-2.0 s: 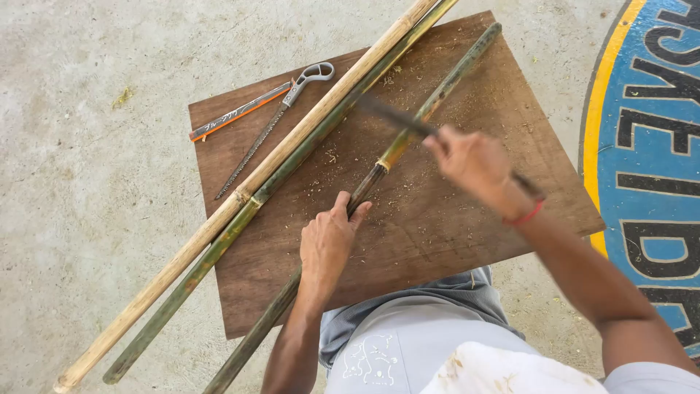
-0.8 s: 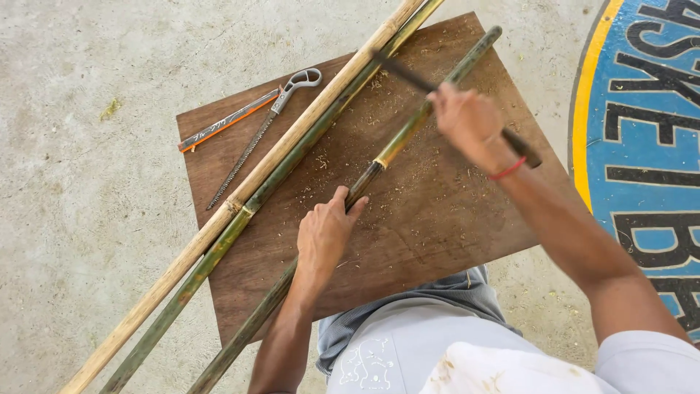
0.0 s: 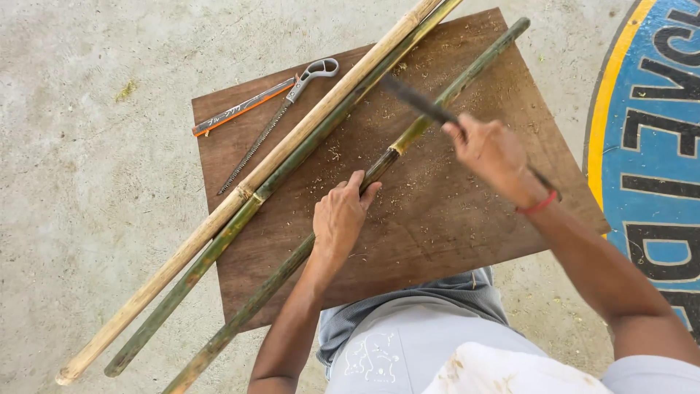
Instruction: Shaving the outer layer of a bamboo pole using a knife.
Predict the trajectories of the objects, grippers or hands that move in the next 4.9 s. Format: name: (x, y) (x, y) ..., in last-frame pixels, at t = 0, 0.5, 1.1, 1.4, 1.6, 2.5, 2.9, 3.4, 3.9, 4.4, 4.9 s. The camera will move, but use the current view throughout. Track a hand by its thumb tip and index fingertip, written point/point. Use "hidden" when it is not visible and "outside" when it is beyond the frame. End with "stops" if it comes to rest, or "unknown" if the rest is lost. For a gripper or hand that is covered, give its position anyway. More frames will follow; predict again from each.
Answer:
large knife with dark wooden handle: (468, 134) (468, 118) (451, 114) (454, 121) (460, 130) (448, 151) (453, 145) (448, 153) (464, 122) (464, 108) (473, 86)
green bamboo pole with scraped patches: (310, 243) (306, 201) (342, 206) (331, 226) (327, 238) (331, 252) (330, 247) (327, 251) (330, 245) (329, 251) (322, 253)
left hand: (378, 185)/(361, 179) (350, 168)/(357, 138) (371, 161)/(370, 151) (379, 185)/(356, 183) (375, 189)/(353, 174) (375, 198)/(361, 196) (375, 198)/(359, 195) (376, 200)/(355, 183) (376, 203)/(359, 179) (377, 204)/(359, 182) (371, 206)/(355, 182)
right hand: (449, 127)/(465, 139) (457, 115)/(469, 118) (427, 114)/(440, 121) (444, 123)/(448, 132) (449, 132)/(457, 138) (432, 148)/(448, 160) (436, 133)/(450, 147) (429, 154)/(443, 157) (452, 115)/(462, 131) (449, 98)/(461, 116) (462, 83)/(471, 93)

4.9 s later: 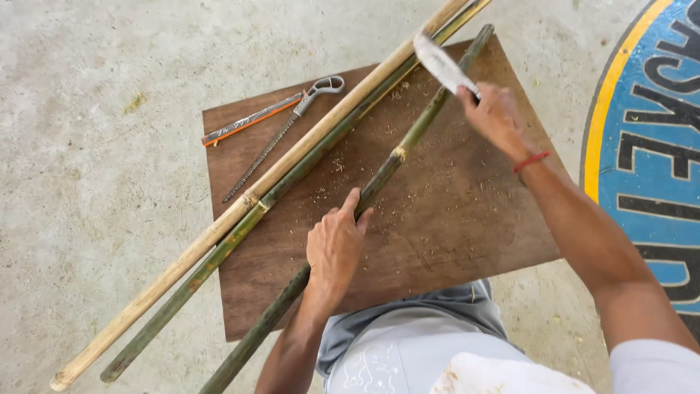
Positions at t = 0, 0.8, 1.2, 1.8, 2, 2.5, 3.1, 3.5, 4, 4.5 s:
large knife with dark wooden handle: (472, 96) (480, 124) (517, 85) (512, 102) (515, 109) (504, 122) (481, 144) (489, 136) (566, 132) (487, 162)
green bamboo pole with scraped patches: (318, 256) (310, 255) (305, 259) (281, 217) (282, 216) (302, 223) stops
pale tan bamboo pole: (281, 169) (281, 169) (281, 169) (281, 169) (281, 169) (280, 174) (260, 148) (336, 221) (345, 233) (324, 210)
left hand: (369, 212)/(354, 189) (363, 224)/(343, 195) (354, 221)/(341, 207) (337, 178)/(327, 155) (345, 170)/(323, 143) (311, 145)/(297, 140) (279, 119)/(280, 119) (343, 195)/(340, 169) (371, 213)/(358, 179) (350, 197)/(338, 166)
right hand: (461, 93)/(470, 102) (454, 111)/(469, 125) (495, 69)/(505, 83) (490, 90)/(501, 103) (490, 94)/(504, 103) (480, 105)/(492, 117) (439, 143)/(456, 147) (438, 133)/(458, 136) (542, 106)/(554, 129) (450, 161)/(470, 157)

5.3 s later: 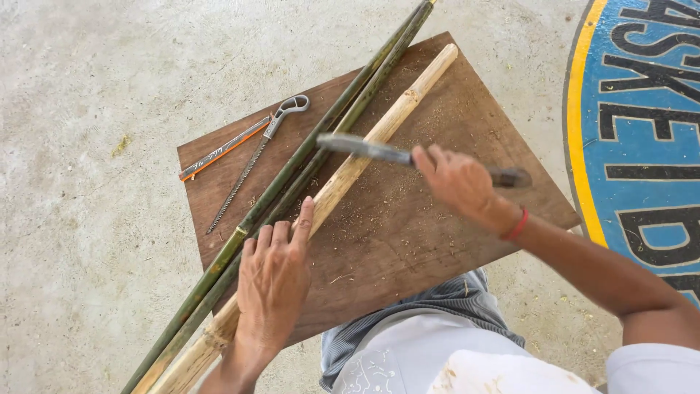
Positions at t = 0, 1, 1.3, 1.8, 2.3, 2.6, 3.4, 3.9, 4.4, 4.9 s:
large knife with dark wooden handle: (424, 160) (388, 129) (398, 133) (417, 147) (425, 144) (459, 111) (405, 158) (419, 163) (443, 136) (450, 128)
pale tan bamboo pole: (273, 268) (245, 224) (242, 227) (248, 246) (269, 247) (270, 235) (262, 260) (279, 260) (272, 275) (260, 259)
left hand: (294, 244)/(302, 204) (262, 197)/(232, 164) (238, 207)/(258, 225) (259, 209)/(276, 234) (287, 200)/(303, 222) (285, 199)/(300, 222) (268, 218)/(288, 235) (290, 221)/(300, 234) (311, 239)/(312, 253) (268, 223)/(286, 241)
right hand: (425, 159)/(429, 146) (383, 123)/(383, 101) (389, 137)/(399, 106) (429, 149)/(442, 147) (441, 144)/(449, 148) (463, 126)/(474, 119) (416, 170)/(439, 177) (431, 168)/(450, 173) (448, 134)/(462, 147) (449, 129)/(465, 155)

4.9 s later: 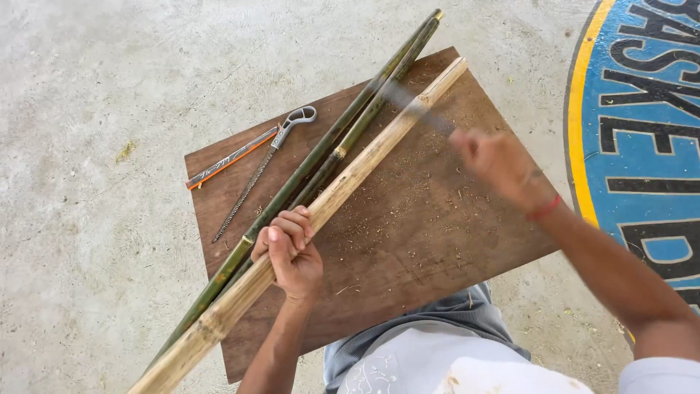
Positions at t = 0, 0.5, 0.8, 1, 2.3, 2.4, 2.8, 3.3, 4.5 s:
large knife with dark wooden handle: (457, 136) (486, 119) (423, 160) (462, 113) (455, 127) (461, 124) (421, 159) (493, 102) (496, 111)
pale tan bamboo pole: (270, 265) (269, 263) (263, 253) (268, 252) (274, 271) (289, 264) (286, 280) (277, 281) (278, 278)
left hand: (279, 229)/(296, 247) (270, 228)/(287, 247) (254, 223)/(276, 234) (266, 220)/(283, 230) (296, 227)/(304, 248) (305, 229)/(312, 245) (309, 236)/(317, 251) (299, 241)/(305, 261) (302, 251)/(309, 257)
right hand: (456, 138)/(473, 162) (484, 114)/(497, 133) (435, 165)/(455, 173) (464, 123)/(469, 140) (441, 141)/(464, 159) (454, 128)/(474, 152) (441, 152)/(460, 166) (489, 104)/(504, 131) (502, 101)/(493, 123)

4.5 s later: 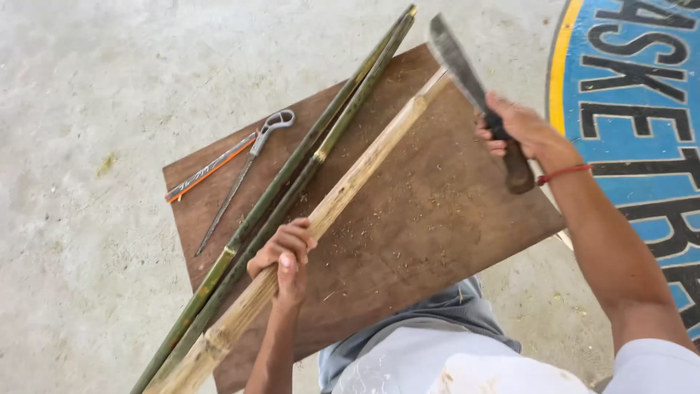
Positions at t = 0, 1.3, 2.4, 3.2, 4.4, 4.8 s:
large knife with dark wooden handle: (485, 106) (443, 118) (462, 115) (447, 122) (446, 132) (431, 143)
pale tan bamboo pole: (266, 282) (265, 284) (268, 285) (255, 264) (246, 254) (254, 260)
left hand: (289, 255)/(297, 260) (278, 251)/(290, 264) (296, 264)/(297, 274) (253, 229)/(269, 249) (226, 224)/(252, 238) (245, 226)/(263, 242)
right hand: (490, 96)/(482, 119) (439, 121)/(443, 135) (448, 117)/(453, 129) (443, 118)/(446, 134) (435, 122)/(442, 139) (429, 126)/(433, 141)

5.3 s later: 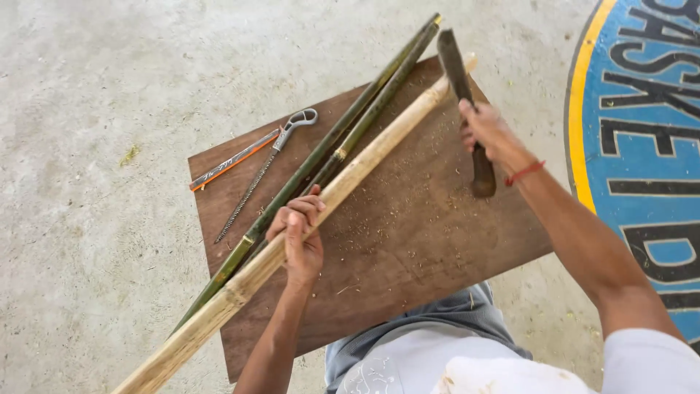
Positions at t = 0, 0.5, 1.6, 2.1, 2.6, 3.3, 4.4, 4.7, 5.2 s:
large knife with dark wooden handle: (468, 112) (471, 122) (487, 104) (466, 121) (474, 114) (470, 114) (460, 137) (450, 148) (476, 116)
pale tan bamboo pole: (284, 243) (292, 256) (307, 262) (308, 263) (301, 266) (291, 253) (282, 252) (296, 250) (288, 258)
left hand: (291, 215)/(301, 231) (311, 224)/(321, 237) (349, 249)/(342, 243) (347, 249)/(342, 246) (344, 247)/(336, 246) (328, 233)/(323, 235) (317, 227)/(315, 227) (331, 230)/(327, 229) (329, 243)/(325, 245)
right hand: (451, 106)/(458, 121) (461, 115)/(465, 127) (476, 96)/(480, 110) (462, 111)/(467, 126) (462, 106)/(469, 122) (458, 116)/(462, 131) (458, 120)/(463, 131) (444, 123)/(452, 139) (471, 111)/(478, 127)

